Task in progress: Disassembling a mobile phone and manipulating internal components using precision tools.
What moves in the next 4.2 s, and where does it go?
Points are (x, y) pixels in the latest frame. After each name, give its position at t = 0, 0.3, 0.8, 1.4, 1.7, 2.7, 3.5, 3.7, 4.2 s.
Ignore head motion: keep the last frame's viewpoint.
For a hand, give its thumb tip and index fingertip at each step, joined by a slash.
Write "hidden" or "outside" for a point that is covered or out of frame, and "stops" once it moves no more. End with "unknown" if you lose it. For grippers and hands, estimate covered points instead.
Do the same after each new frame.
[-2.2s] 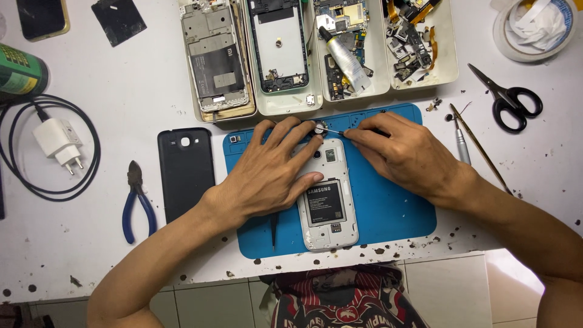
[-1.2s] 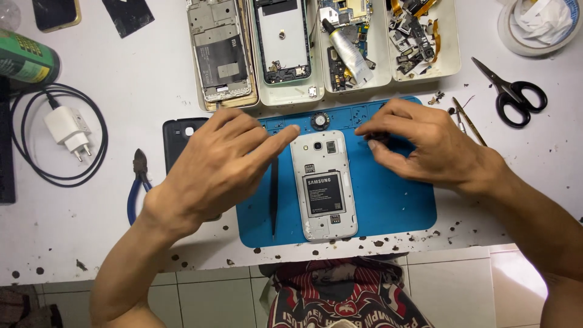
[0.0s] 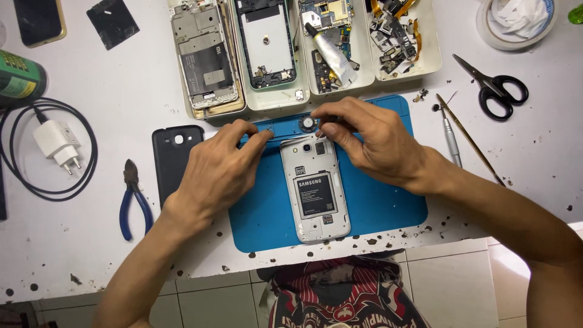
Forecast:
left hand: (259, 143)/(266, 131) (254, 146)/(266, 141) (255, 147)/(269, 140) stops
right hand: (324, 131)/(316, 114) (323, 121)/(312, 115) (318, 121)/(310, 117) (311, 128)/(305, 123) (307, 133)/(297, 125) (310, 137)/(292, 123) (309, 135)/(288, 128) (312, 133)/(293, 126) (312, 131)/(294, 127)

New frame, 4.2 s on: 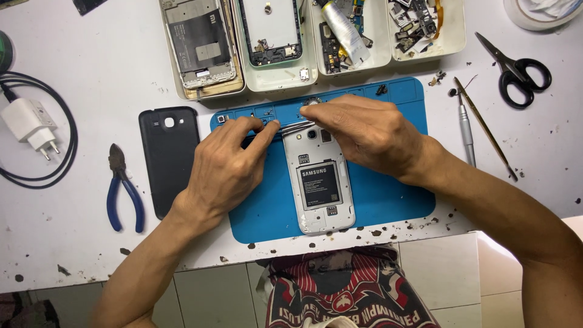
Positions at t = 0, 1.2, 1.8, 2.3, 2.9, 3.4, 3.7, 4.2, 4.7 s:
right hand: (320, 118)/(300, 113) (320, 118)/(300, 111) (318, 115)/(298, 106) (320, 116)/(298, 108) (318, 118)/(300, 102) (319, 117)/(300, 99) (319, 116)/(298, 93) (319, 112)/(299, 102) (322, 116)/(298, 108)

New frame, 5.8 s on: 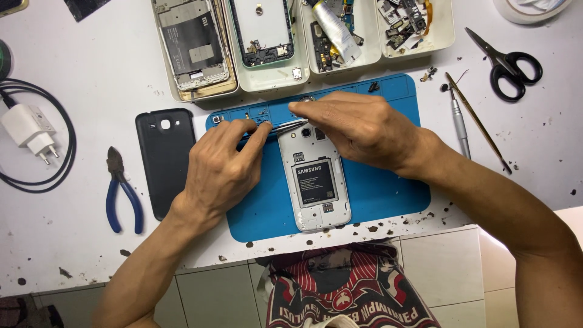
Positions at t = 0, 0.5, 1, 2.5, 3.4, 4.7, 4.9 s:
black tweezers: (275, 129) (268, 130) (261, 126) (263, 126) (264, 129) (260, 148) (266, 162)
left hand: (254, 134)/(268, 127) (249, 129)/(261, 121) (245, 128)/(254, 119) (246, 129)/(256, 120) (249, 130)/(260, 125) (253, 148)/(259, 144) (264, 158)/(260, 153)
right hand: (313, 116)/(289, 108) (315, 112)/(301, 96) (311, 120)/(304, 105) (319, 119)/(308, 98) (317, 122)/(312, 113) (326, 125)/(318, 122) (326, 126)/(320, 123)

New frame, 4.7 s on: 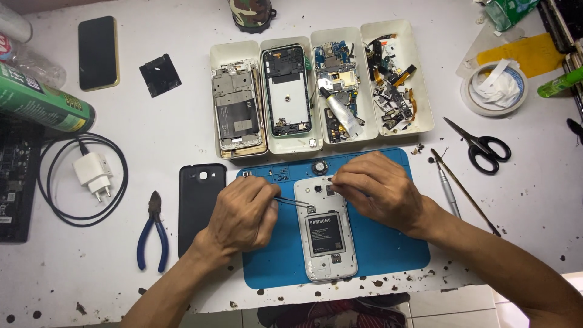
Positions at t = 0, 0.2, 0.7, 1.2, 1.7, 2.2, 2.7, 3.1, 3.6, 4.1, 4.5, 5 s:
black tweezers: (281, 200) (286, 211) (287, 207) (288, 204) (287, 194) (294, 184) stops
left hand: (276, 199)/(281, 196) (285, 207)/(281, 204) (291, 206)/(280, 205) (289, 202)/(281, 202) (280, 195)/(282, 194) (281, 186)/(289, 183) (283, 186)/(293, 181) (282, 185)/(294, 181) (282, 187)/(292, 183) stops

